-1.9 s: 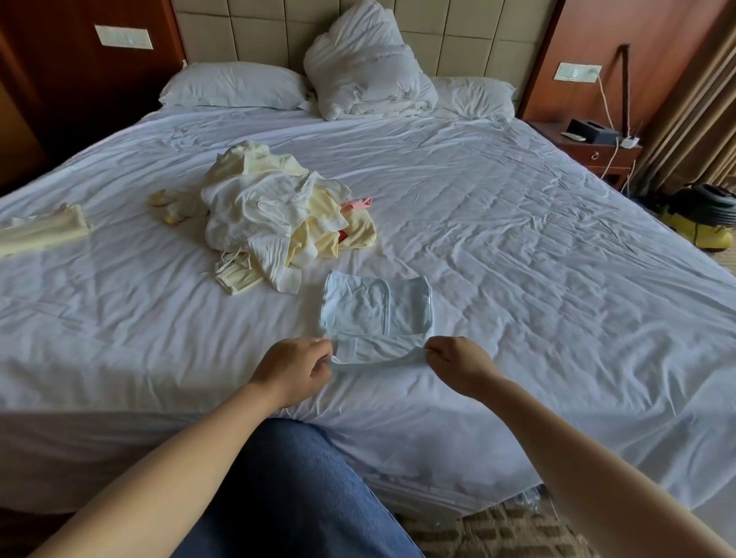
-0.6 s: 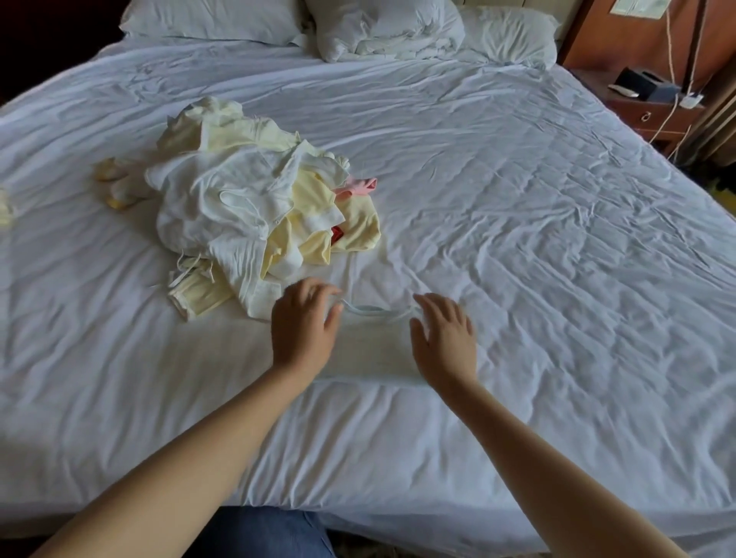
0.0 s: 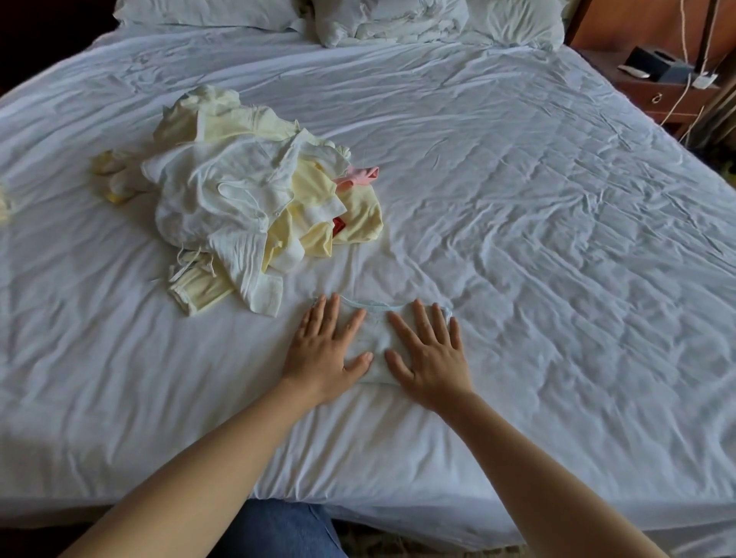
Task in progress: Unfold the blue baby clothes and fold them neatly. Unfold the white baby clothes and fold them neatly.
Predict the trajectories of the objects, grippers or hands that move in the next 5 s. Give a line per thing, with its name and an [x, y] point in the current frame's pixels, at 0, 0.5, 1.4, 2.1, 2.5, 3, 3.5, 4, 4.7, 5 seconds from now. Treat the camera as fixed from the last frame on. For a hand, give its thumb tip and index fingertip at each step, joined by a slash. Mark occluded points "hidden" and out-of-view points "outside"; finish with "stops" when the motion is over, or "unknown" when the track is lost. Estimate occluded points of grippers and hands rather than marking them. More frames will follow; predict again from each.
light blue baby shirt: [377, 343] [379, 341] [233, 334] outside outside outside outside outside stops
left hand: [368, 353]/[359, 304] [324, 343]/[326, 317] [148, 339]/[150, 296] outside outside outside outside outside outside [12, 292]/outside
right hand: [388, 350]/[393, 311] [428, 346]/[431, 316] [308, 329]/[299, 286] outside outside outside outside outside outside [118, 270]/[107, 200]

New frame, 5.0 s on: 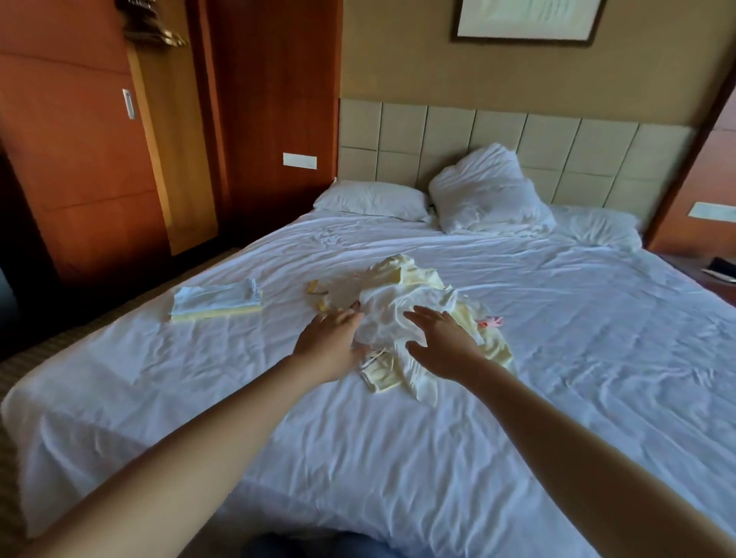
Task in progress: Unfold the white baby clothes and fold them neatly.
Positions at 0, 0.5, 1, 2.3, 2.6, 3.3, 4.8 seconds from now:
white baby shirt: [393, 324] [393, 324] [413, 311] [477, 386] [481, 413] [480, 418] [477, 420]
left hand: [372, 340]/[364, 306] [402, 321]/[396, 299] [414, 334]/[406, 321] [424, 333]/[432, 336] [468, 346]/[466, 338] [459, 330]/[454, 334] [456, 448]/[445, 454]
right hand: [407, 341]/[404, 307] [435, 316]/[431, 295] [420, 314]/[418, 312] [479, 307]/[480, 308] [472, 340]/[469, 338] [467, 377]/[476, 365] [505, 465]/[506, 468]

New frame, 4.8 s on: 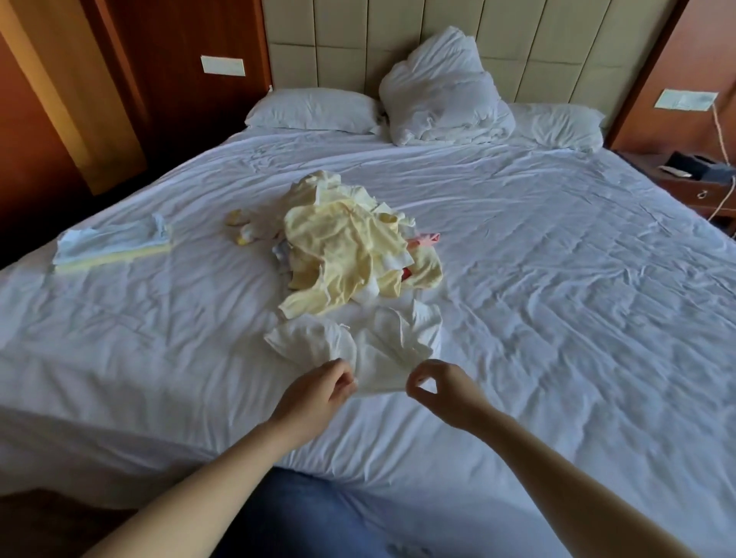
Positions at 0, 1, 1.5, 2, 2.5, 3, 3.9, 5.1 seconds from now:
white baby shirt: [374, 351] [372, 328] [406, 319] [462, 326] [493, 216] [454, 330] [438, 381] [422, 388]
left hand: [356, 381]/[344, 387] [328, 300]/[313, 318] [364, 261]/[330, 254] [418, 273]/[408, 263] [431, 141]/[442, 139] [388, 344]/[395, 350] [390, 362]/[378, 337] [386, 324]/[394, 318]
right hand: [410, 390]/[408, 394] [423, 314]/[427, 316] [481, 263]/[464, 264] [561, 274]/[544, 260] [595, 177]/[580, 170] [521, 351]/[507, 354] [513, 372]/[503, 355] [428, 319]/[419, 310]

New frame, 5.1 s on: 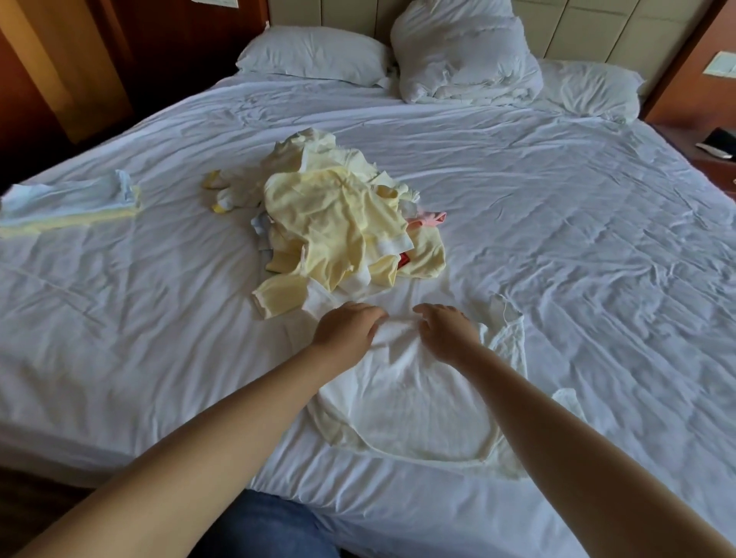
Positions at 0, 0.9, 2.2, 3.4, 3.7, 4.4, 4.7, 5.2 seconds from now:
white baby shirt: [412, 397] [422, 387] [449, 397] [437, 376] [434, 378] [430, 371] [435, 380] [439, 388]
left hand: [375, 322]/[386, 314] [404, 307]/[409, 293] [444, 377]/[435, 392] [420, 297]/[412, 290] [428, 315]/[429, 292] [486, 438]/[470, 428] [474, 454]/[475, 452] [476, 467]/[500, 442]
right hand: [425, 318]/[415, 304] [479, 311]/[469, 292] [447, 325]/[432, 321] [499, 304]/[502, 306] [505, 319]/[501, 307] [530, 410]/[522, 385] [537, 405]/[544, 385] [542, 471]/[527, 449]

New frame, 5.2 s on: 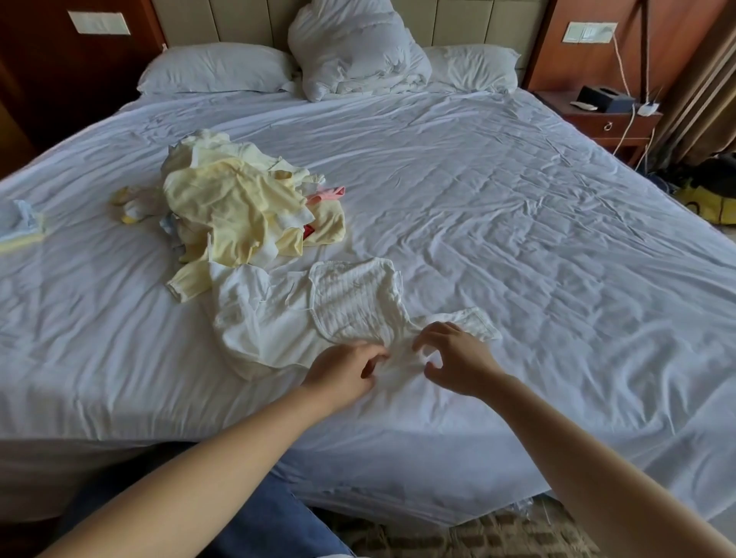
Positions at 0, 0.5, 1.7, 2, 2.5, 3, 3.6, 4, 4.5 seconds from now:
white baby shirt: [333, 319] [335, 323] [333, 319] [341, 319] [333, 319] [327, 317] [307, 322] stops
left hand: [371, 374]/[390, 350] [375, 382]/[375, 377] [321, 342]/[314, 352] [362, 333]/[353, 336] [407, 363]/[403, 318] [364, 338]/[372, 330] [226, 328]/[223, 315] [236, 329]/[246, 316] [240, 335]/[214, 300]
right hand: [427, 365]/[414, 353] [448, 360]/[438, 355] [367, 372]/[370, 371] [412, 321]/[398, 313] [428, 315]/[444, 319] [390, 318]/[377, 309] [243, 289]/[228, 284] [229, 284]/[205, 282] [241, 275]/[234, 275]

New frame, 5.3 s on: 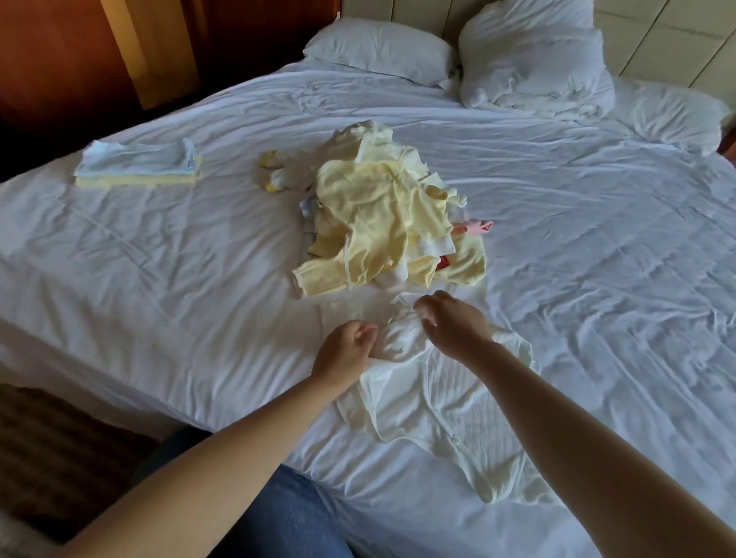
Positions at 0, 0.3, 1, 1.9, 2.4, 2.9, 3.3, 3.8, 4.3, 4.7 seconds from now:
white baby shirt: [435, 389] [435, 391] [424, 375] [445, 378] [447, 378] [452, 393] [447, 394] [444, 395] [445, 401] [424, 391]
left hand: [375, 330]/[375, 327] [389, 357]/[380, 338] [357, 292]/[343, 302] [483, 418]/[480, 410] [498, 426]/[491, 414] [428, 391]/[435, 382] [396, 385]/[405, 359] [367, 436]/[378, 415] [355, 415]/[361, 414] [356, 412]/[344, 404]
right hand: [425, 315]/[415, 304] [424, 321]/[416, 309] [393, 257]/[389, 262] [506, 346]/[495, 339] [511, 337]/[498, 320] [476, 386]/[489, 353] [454, 415]/[481, 363] [404, 452]/[401, 440] [388, 373]/[374, 370] [336, 324]/[328, 316]

